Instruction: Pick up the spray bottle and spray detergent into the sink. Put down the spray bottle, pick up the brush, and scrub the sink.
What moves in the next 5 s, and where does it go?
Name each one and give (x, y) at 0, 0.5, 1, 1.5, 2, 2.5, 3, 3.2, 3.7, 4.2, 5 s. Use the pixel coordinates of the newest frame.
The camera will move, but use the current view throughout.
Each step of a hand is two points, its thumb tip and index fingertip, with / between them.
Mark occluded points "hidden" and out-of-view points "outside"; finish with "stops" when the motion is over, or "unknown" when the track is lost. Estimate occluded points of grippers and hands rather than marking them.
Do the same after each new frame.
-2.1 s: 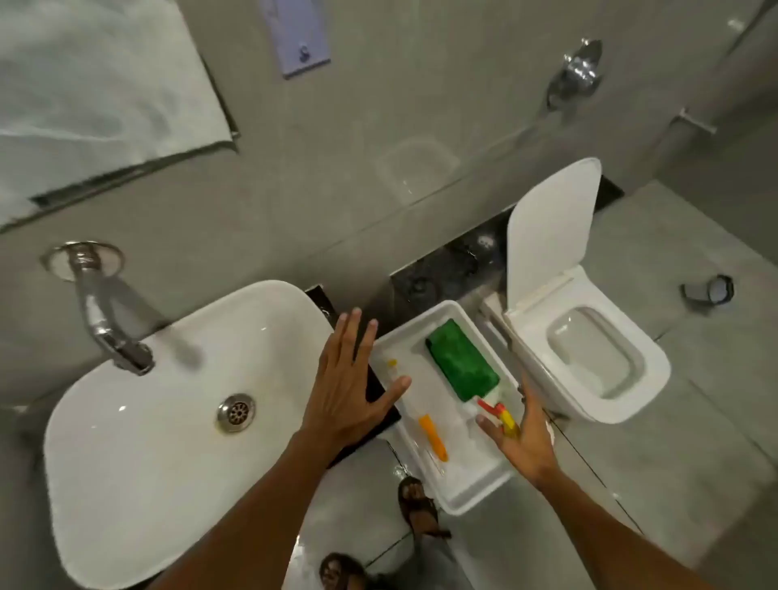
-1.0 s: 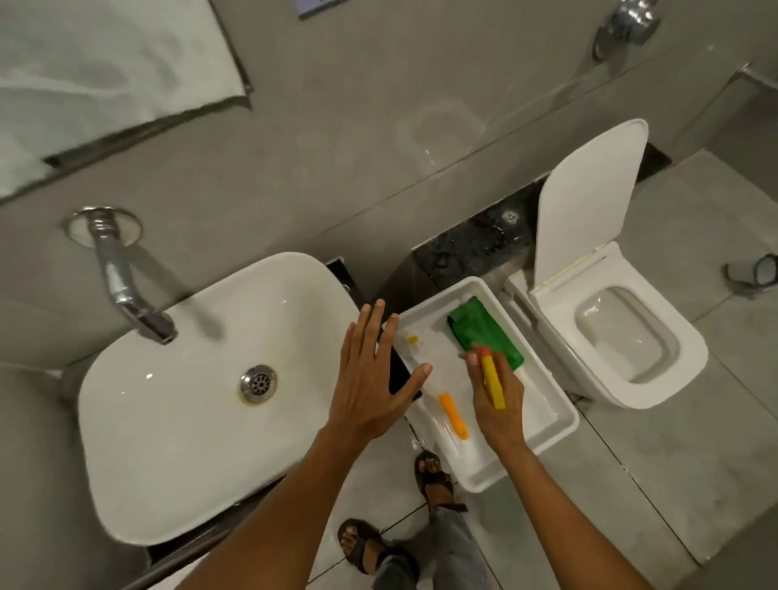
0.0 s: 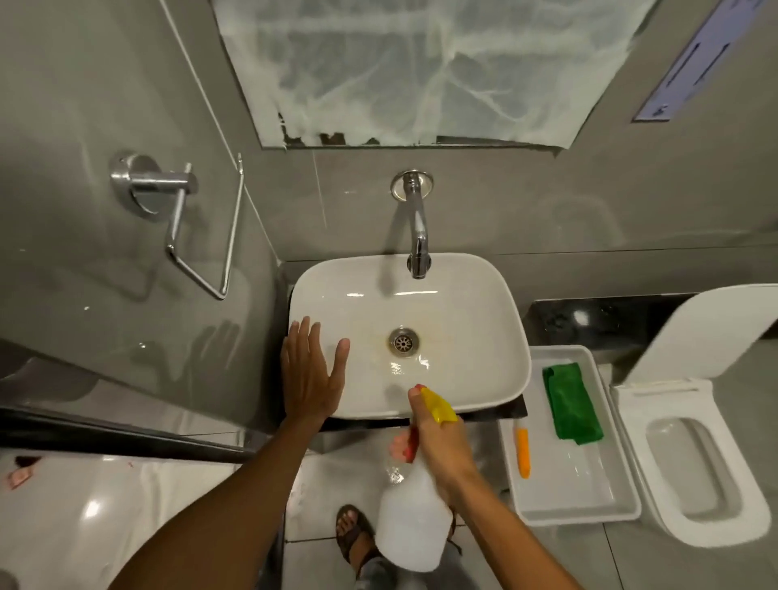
white spray bottle with yellow and red trigger head: (416, 493) (478, 486) (442, 528) (405, 452) (473, 466) (439, 526) (412, 452) (448, 445) (557, 444) (592, 448) (589, 465)
left hand: (342, 343)/(316, 325) (342, 344)/(318, 327) (339, 343)/(317, 329) (337, 342)/(316, 329) (337, 342)/(318, 332) (337, 342)/(317, 333) (336, 341)/(318, 333) (338, 343)/(319, 333) (492, 375)/(469, 335) (559, 392)/(549, 341) (553, 386)/(542, 345)
right hand: (413, 391)/(403, 419) (491, 386)/(475, 403) (429, 415)/(421, 442) (406, 356)/(395, 370) (484, 375)/(474, 387) (427, 419)/(418, 433) (420, 357)/(410, 360) (461, 353)/(449, 379) (593, 367)/(572, 387) (609, 411)/(614, 407) (596, 461)/(617, 482)

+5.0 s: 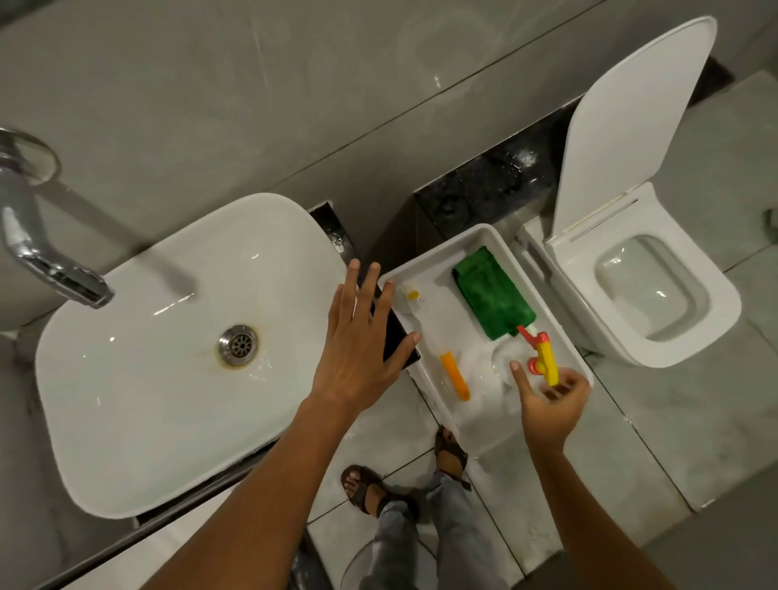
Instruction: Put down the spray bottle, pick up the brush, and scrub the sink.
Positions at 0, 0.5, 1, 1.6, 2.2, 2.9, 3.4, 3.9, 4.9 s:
scrub brush with orange handle: (439, 347) (434, 347) (457, 314) (223, 430) (215, 422) (157, 399) (254, 449) (184, 468) (146, 433)
left hand: (412, 326)/(385, 277) (413, 325)/(386, 278) (409, 331)/(376, 272) (96, 408)/(71, 385) (65, 419)/(52, 394) (53, 419)/(58, 394) (53, 420)/(65, 396) (56, 420)/(64, 396) (61, 423)/(66, 404)
right hand: (516, 368)/(548, 376) (435, 359)/(445, 347) (455, 331)/(456, 337) (207, 457)/(227, 472) (202, 458)/(218, 437) (124, 425)/(164, 405) (236, 473)/(255, 473) (165, 495)/(194, 488) (121, 463)/(141, 458)

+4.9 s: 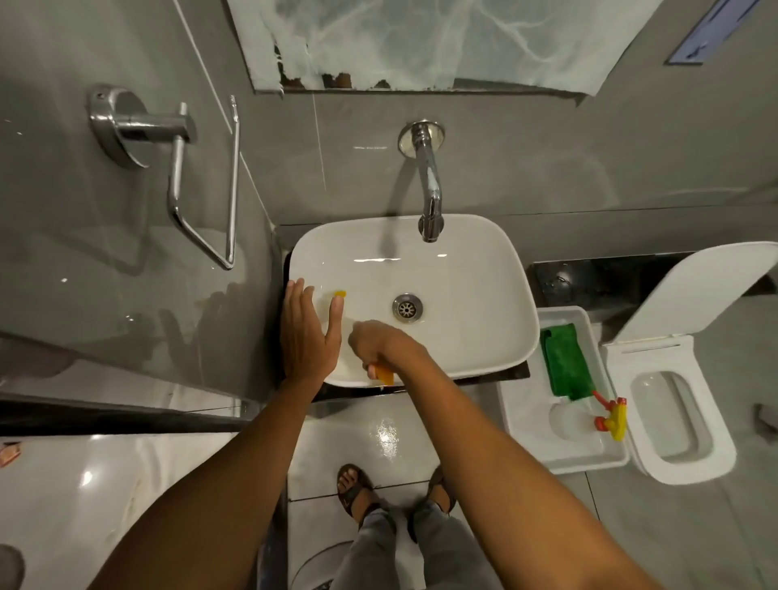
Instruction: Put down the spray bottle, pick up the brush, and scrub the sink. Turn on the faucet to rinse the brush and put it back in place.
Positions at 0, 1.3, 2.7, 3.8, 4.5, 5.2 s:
scrub brush with orange handle: (357, 336) (452, 323) (447, 334) (450, 328) (445, 327) (486, 334)
left hand: (337, 300)/(313, 291) (446, 228)/(432, 239) (442, 231)/(432, 227) (445, 231)/(427, 226) (451, 218)/(421, 217) (420, 273)/(384, 300)
right hand: (364, 345)/(358, 350) (453, 331)/(459, 340) (447, 340)/(448, 355) (455, 331)/(451, 354) (449, 331)/(450, 352) (489, 346)/(485, 364)

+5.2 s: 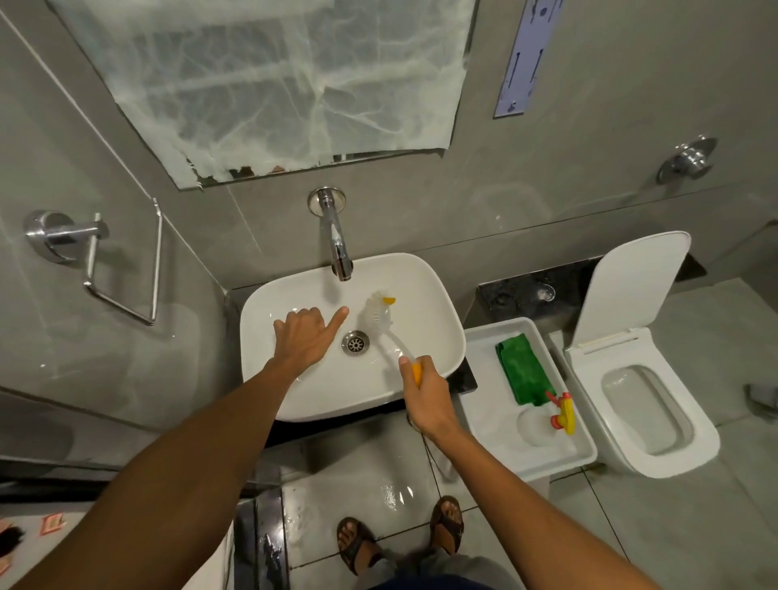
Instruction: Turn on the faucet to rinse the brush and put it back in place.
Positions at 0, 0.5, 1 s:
scrub brush with orange handle: (402, 349) (528, 365) (493, 386)
left hand: (342, 308)/(319, 336) (444, 327)/(421, 317) (495, 345)/(459, 300)
right hand: (405, 359)/(408, 376) (533, 376)/(525, 389) (498, 398)/(501, 405)

